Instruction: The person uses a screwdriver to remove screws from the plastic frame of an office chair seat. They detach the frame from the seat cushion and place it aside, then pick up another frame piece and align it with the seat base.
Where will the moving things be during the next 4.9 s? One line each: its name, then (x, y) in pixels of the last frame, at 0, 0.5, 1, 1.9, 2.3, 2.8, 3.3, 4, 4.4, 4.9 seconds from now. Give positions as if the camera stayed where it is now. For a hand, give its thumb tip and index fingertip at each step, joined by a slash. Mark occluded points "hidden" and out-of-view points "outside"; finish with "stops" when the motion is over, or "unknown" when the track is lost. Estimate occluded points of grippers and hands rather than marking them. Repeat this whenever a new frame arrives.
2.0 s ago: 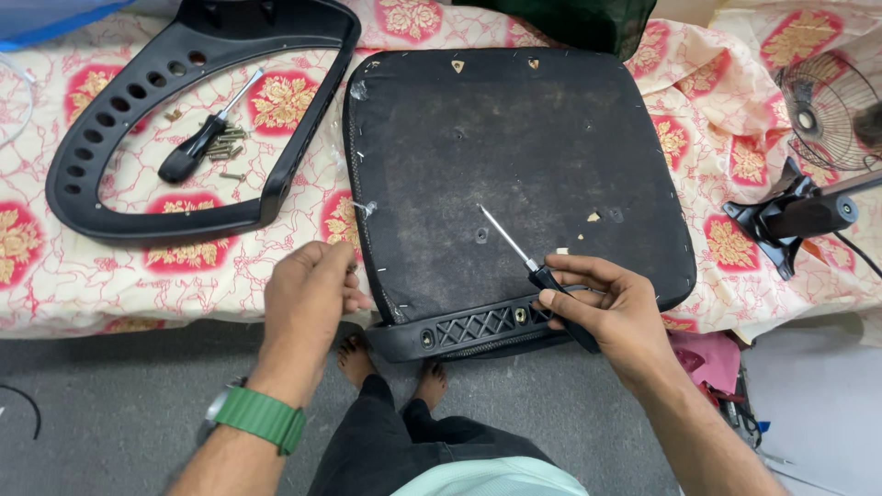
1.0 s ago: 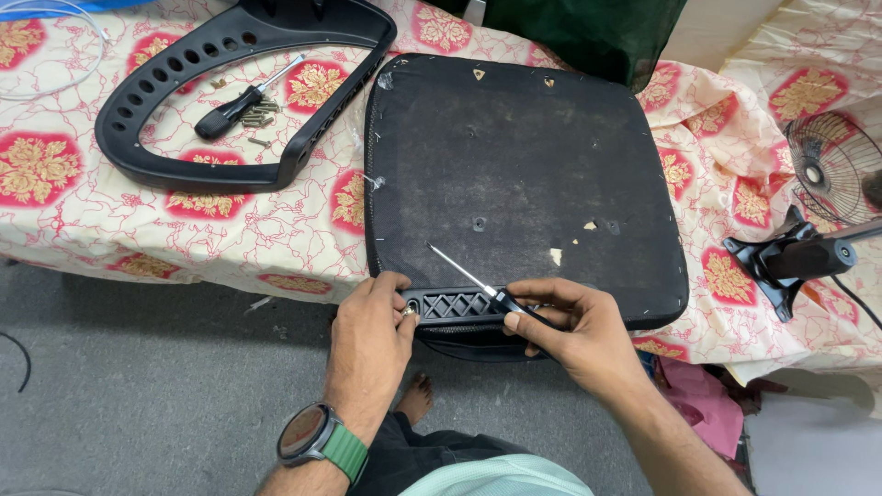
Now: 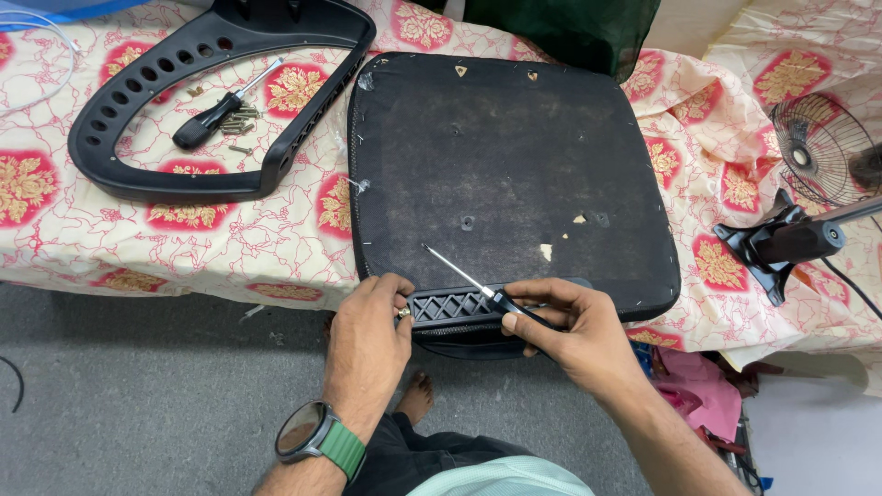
black-handled Phillips screwdriver: (502, 302) (502, 300) (502, 299) (504, 264) (469, 279) (451, 284) (432, 280) (442, 289) (429, 301) (430, 303)
right hand: (508, 320)/(507, 292) (510, 321)/(508, 291) (511, 318)/(508, 291) (525, 264)/(544, 204) (489, 281)/(494, 230) (462, 291)/(465, 229) (464, 276)/(429, 208) (440, 299)/(440, 246) (437, 316)/(419, 249) (437, 315)/(421, 255)

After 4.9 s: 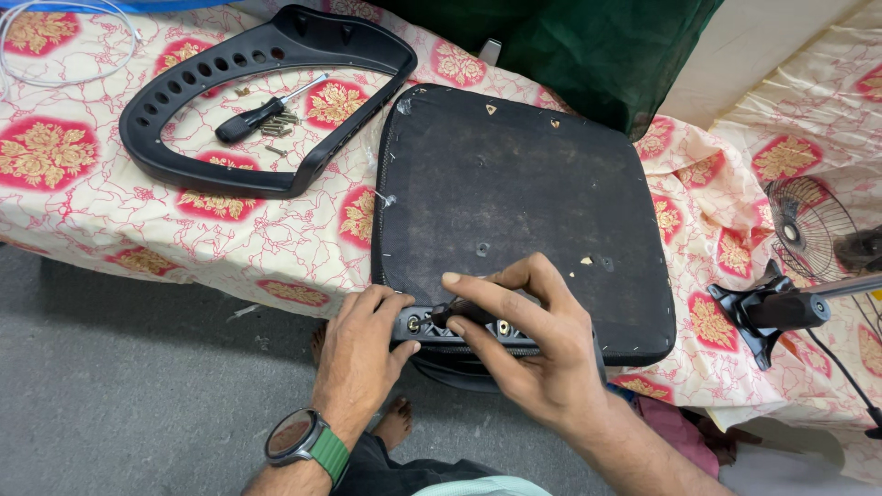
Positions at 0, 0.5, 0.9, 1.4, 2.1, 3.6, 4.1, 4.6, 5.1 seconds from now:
black-handled Phillips screwdriver: (449, 311) (458, 300) (456, 295) (458, 302) (455, 311) (441, 317) (446, 311) (417, 283) (380, 276)
brass screw: (413, 325) (417, 325) (418, 324) (422, 323) (419, 326) (411, 328) (410, 321) (367, 284) (339, 265)
left hand: (418, 350)/(412, 293) (420, 349)/(412, 294) (420, 347)/(414, 291) (415, 349)/(410, 293) (414, 351)/(409, 296) (419, 354)/(412, 296) (418, 349)/(414, 297) (400, 351)/(404, 297) (377, 346)/(387, 296)
right hand: (453, 325)/(449, 266) (461, 316)/(465, 247) (457, 301)/(458, 227) (464, 314)/(457, 252) (438, 326)/(436, 262) (449, 338)/(444, 272) (453, 325)/(475, 256) (447, 319)/(465, 250) (403, 311)/(437, 249)

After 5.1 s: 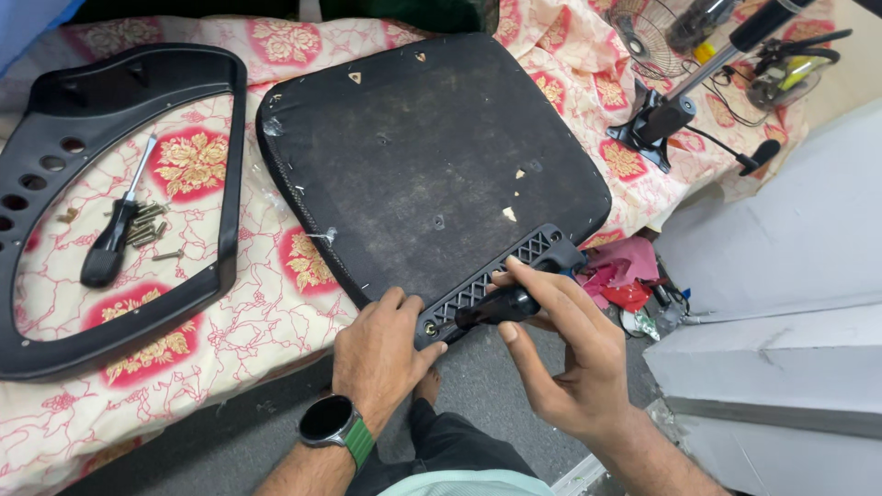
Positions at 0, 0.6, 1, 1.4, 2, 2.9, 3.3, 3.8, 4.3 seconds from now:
black-handled Phillips screwdriver: (474, 316) (470, 322) (471, 326) (476, 323) (467, 315) (465, 320) (457, 314) (460, 310) (470, 326)
brass screw: (430, 329) (428, 328) (432, 327) (436, 327) (420, 329) (416, 326) (411, 328) (410, 325) (417, 328)
left hand: (444, 353)/(417, 307) (440, 357)/(416, 313) (443, 357)/(415, 314) (445, 359)/(417, 315) (416, 334)/(359, 307) (413, 323)/(366, 320) stops
right hand: (508, 329)/(516, 268) (469, 330)/(480, 277) (474, 342)/(483, 281) (477, 329)/(482, 272) (497, 326)/(498, 262) (465, 323)/(474, 298) (462, 328)/(494, 299) (479, 327)/(467, 282) (499, 308)/(525, 338)

